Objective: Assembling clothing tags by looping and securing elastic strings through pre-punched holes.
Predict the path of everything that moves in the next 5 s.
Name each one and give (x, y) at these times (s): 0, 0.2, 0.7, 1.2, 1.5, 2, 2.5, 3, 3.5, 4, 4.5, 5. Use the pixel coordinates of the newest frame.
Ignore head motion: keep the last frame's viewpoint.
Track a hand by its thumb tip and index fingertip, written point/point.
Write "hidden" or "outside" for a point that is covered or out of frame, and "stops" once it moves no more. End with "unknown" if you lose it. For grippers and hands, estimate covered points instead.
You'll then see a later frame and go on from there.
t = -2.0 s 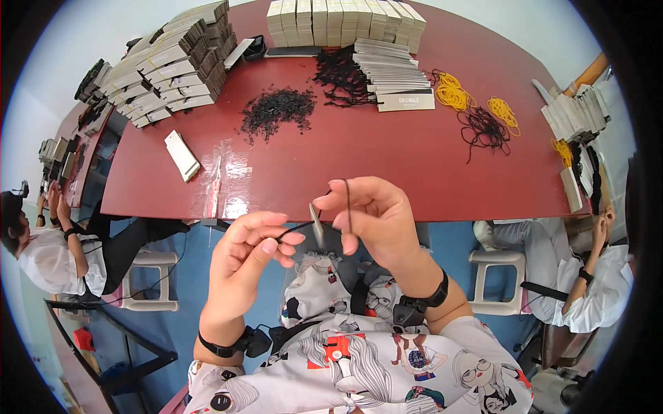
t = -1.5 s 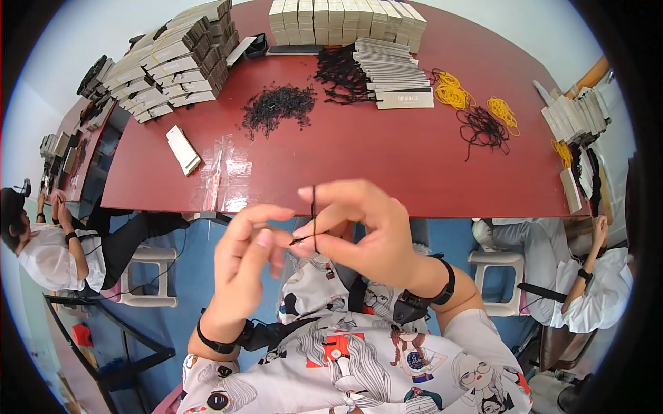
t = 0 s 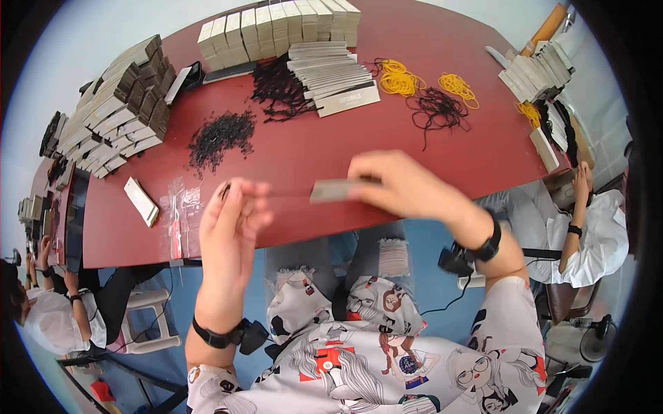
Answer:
white cardboard clothing tag: (339, 190) (350, 116) (352, 102) stops
black elastic string: (285, 194) (305, 123) (294, 119) hidden hidden hidden hidden hidden hidden hidden hidden hidden
black elastic string: hidden hidden hidden hidden (456, 38) (394, 3) (339, 167) (350, 200) (286, 233) (268, 255) (263, 257) (262, 260)
left hand: (234, 192)/(248, 188) (273, 129)/(273, 112) (225, 166)/(219, 148) (237, 150)/(233, 148) (230, 151)/(223, 146) (228, 152)/(231, 144) (223, 207)/(226, 197) (227, 209)/(230, 198) (277, 245)/(269, 226) (268, 260)/(261, 250) (259, 262)/(254, 255) (254, 264)/(249, 257)
right hand: (357, 193)/(359, 186) (364, 116)/(364, 106) (408, 129)/(407, 115) (429, 129)/(432, 130) outside unknown

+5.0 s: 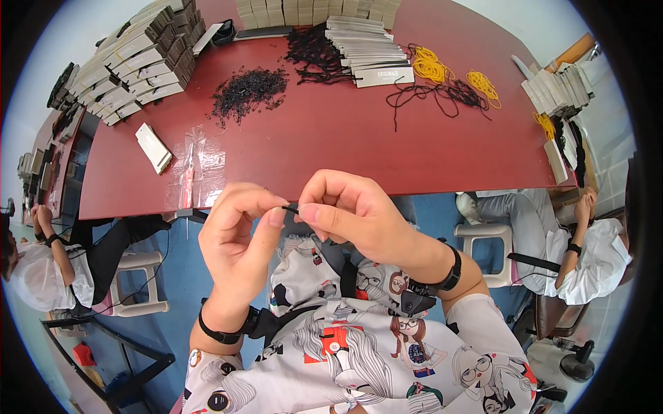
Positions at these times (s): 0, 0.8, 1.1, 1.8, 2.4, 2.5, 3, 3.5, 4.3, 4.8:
black elastic string: (291, 209) (295, 214) (301, 194) (290, 189) (282, 200) (284, 201) (297, 208) (302, 181) hidden hidden
left hand: (280, 215)/(276, 205) (289, 220)/(285, 208) (277, 208)/(276, 187) (269, 205)/(265, 202) (279, 216)/(272, 213) (284, 222)/(277, 214) (288, 217)/(287, 211) (301, 205)/(301, 201) (306, 217)/(305, 207) (289, 234)/(285, 230)
right hand: (308, 212)/(306, 219) (305, 221)/(308, 215) (309, 203)/(310, 203) (302, 197)/(305, 194) (297, 207)/(300, 205) (299, 208)/(297, 208) (307, 216)/(309, 209) (318, 192)/(310, 189) (320, 222)/(320, 215) (311, 220)/(301, 230)

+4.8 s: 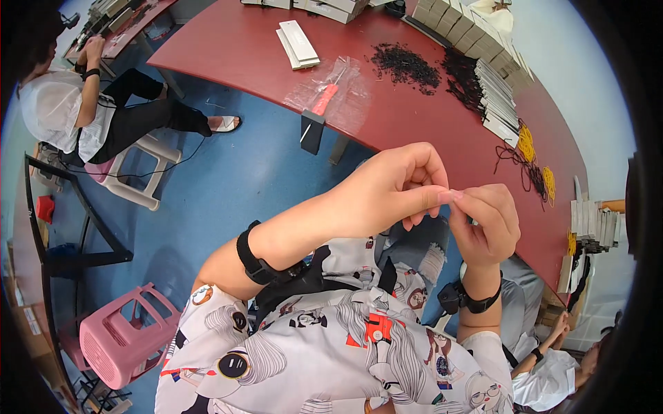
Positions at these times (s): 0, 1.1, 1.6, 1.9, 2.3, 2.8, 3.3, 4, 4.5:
black elastic string: hidden (430, 174) (439, 170) (444, 171) (445, 174) (437, 174) (440, 180) (441, 182) (433, 180)
left hand: (446, 195)/(437, 190) (421, 182)/(434, 170) (435, 169)/(431, 164) (438, 169)/(433, 164) (439, 173)/(437, 167) (429, 178)/(427, 172) (432, 181)/(433, 178) (433, 181)/(433, 176) (433, 186)/(434, 178)
right hand: (451, 196)/(460, 196) (443, 188)/(447, 181) (452, 175)/(453, 170) (445, 184)/(459, 177) (451, 186)/(454, 174) (446, 181)/(451, 179) (448, 187)/(452, 181) (448, 192)/(459, 185) (454, 188)/(451, 184)

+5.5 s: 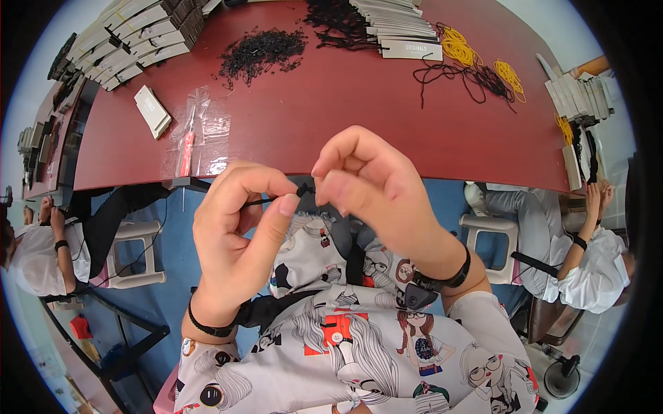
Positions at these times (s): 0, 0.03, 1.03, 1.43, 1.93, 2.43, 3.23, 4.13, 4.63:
black elastic string: (271, 200) (272, 200) (294, 194) (257, 222) (161, 253) (150, 270) (139, 270) (197, 233) (206, 203)
white cardboard clothing tag: (153, 110) (153, 110) (153, 110) (153, 110) (153, 110) (153, 110) (149, 105) (234, 199) (236, 191)
left hand: (289, 200)/(284, 192) (290, 200)/(285, 192) (272, 201)/(272, 191) (236, 237)/(234, 224) (142, 288)/(150, 286) (132, 280)/(138, 273) (137, 270)/(147, 262) (195, 237)/(193, 235) (202, 206)/(198, 195)
right hand: (326, 175)/(324, 175) (322, 182)/(321, 177) (310, 185)/(314, 197) (272, 202)/(284, 227) (193, 197)/(219, 201) (162, 277)/(144, 254) (142, 121)/(159, 96) (250, 209)/(252, 201) (250, 203)/(253, 194)

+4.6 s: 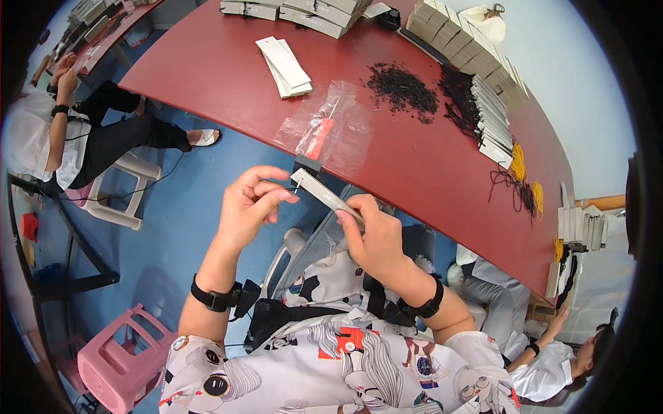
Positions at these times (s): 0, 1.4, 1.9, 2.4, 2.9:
black elastic string: (291, 190) (282, 201) (282, 200) (310, 217) (416, 240)
white cardboard clothing tag: (325, 195) (296, 206) (290, 223) (319, 245) (388, 255)
left hand: (287, 191)/(285, 178) (275, 203)/(281, 190) (264, 206)/(273, 204) (288, 217)/(294, 215) (382, 237)/(376, 233)
right hand: (343, 213)/(350, 208) (304, 228)/(311, 218) (302, 241)/(306, 228) (353, 232)/(350, 227) (449, 248)/(441, 244)

